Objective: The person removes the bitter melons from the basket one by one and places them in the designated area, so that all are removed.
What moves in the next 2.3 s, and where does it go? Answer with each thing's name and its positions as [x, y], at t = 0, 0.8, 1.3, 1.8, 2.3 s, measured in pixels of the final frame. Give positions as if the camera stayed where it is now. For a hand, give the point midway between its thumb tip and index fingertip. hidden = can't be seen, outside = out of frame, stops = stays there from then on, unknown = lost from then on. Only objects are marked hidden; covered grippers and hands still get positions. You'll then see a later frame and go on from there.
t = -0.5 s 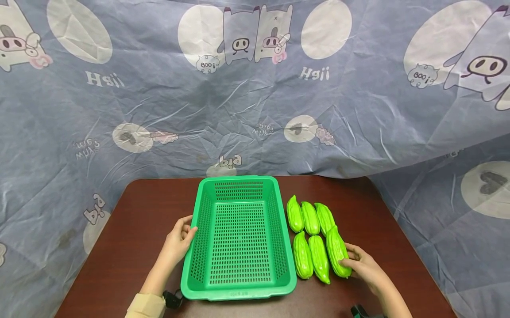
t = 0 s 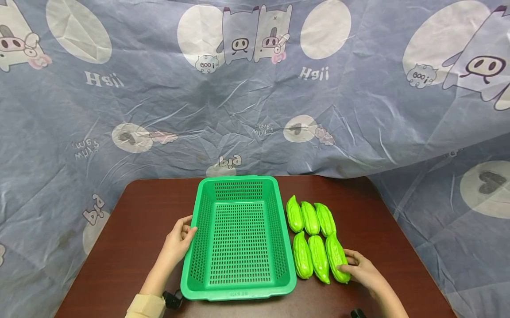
right hand: [346, 258] [344, 258] [345, 258] [347, 253] [352, 246]

